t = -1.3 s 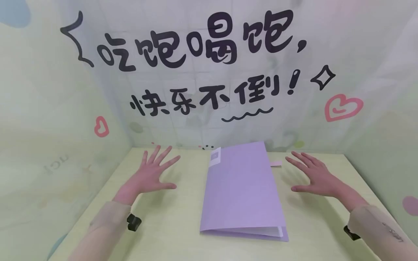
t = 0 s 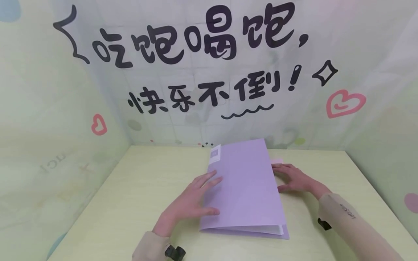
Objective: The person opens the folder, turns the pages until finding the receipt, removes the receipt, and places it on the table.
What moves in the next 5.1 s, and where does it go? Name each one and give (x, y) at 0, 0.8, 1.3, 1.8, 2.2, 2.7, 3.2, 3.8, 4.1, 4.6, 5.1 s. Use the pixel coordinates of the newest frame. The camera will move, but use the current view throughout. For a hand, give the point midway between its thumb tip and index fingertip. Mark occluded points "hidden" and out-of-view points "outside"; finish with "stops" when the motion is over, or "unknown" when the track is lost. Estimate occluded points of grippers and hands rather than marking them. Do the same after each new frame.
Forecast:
purple folder: (242, 188) (242, 188) (241, 186) (233, 187) (214, 188) (206, 189) (202, 189) (201, 190) (201, 191) (204, 191) (205, 191)
left hand: (215, 195) (247, 215) (241, 213) (213, 205) (177, 196) (143, 191) (127, 195) (121, 202) (121, 208) (124, 214) (129, 214)

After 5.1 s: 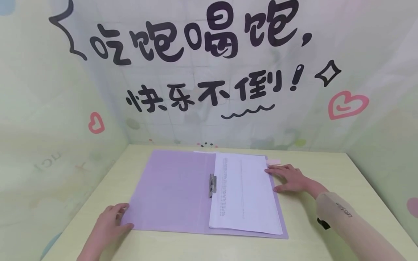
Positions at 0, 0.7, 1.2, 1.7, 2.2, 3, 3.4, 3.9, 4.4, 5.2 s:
white printed page: (243, 192) (243, 192) (243, 192) (243, 192) (243, 192) (244, 190) (244, 189) (244, 186) (238, 181) (212, 179)
left hand: (126, 214) (144, 211) stops
right hand: (263, 180) (264, 178) (259, 163) (257, 162) (258, 163) (257, 163) (258, 160) (255, 150) (241, 137) (202, 132)

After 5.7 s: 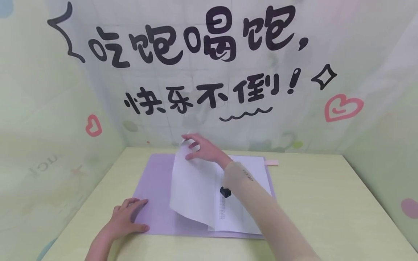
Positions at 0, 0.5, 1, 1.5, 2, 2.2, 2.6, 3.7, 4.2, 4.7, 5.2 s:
white printed page: (194, 186) (185, 190) (187, 194) (187, 194) (188, 192) stops
left hand: (142, 213) (143, 214) (143, 213) (143, 213) (144, 213) (144, 213) (146, 209) (168, 218) (166, 215) stops
right hand: (178, 147) (172, 160) (173, 168) (172, 172) (172, 179) (173, 180) (173, 180) (175, 179) (189, 165) (227, 155) (254, 159)

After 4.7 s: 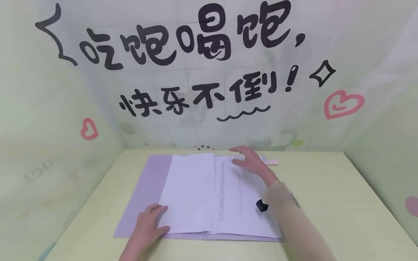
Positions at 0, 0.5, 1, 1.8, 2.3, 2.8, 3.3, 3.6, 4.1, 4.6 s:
white printed page: (244, 196) (244, 196) (244, 196) (244, 196) (244, 194) (244, 194) (244, 194) (244, 193) (244, 191) (242, 186)
right hand: (225, 155) (252, 158) (256, 164) (255, 165) (255, 166) (256, 163) (255, 163) (256, 161) (254, 155) (247, 144)

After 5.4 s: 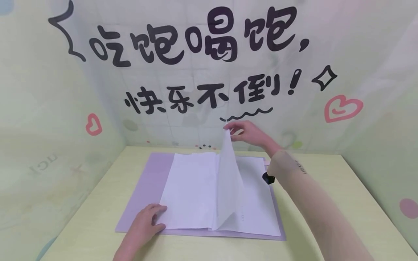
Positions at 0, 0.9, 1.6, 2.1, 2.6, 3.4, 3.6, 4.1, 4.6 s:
white printed page: (229, 183) (196, 186) (185, 190) (186, 192) stops
left hand: (161, 217) (157, 214) (154, 209) (156, 210) (158, 214) (159, 213) stops
right hand: (221, 134) (180, 145) (172, 160) (173, 168) (172, 171) (174, 177) stops

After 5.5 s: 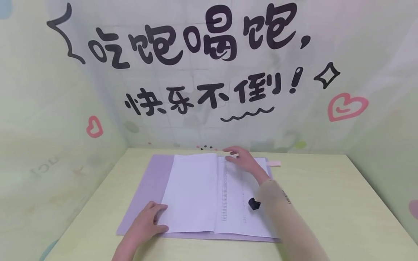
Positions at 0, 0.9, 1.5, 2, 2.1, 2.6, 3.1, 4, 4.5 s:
right hand: (218, 153) (253, 160) (257, 167) (258, 168) (257, 168) (257, 169) (258, 166) (258, 164) (258, 157)

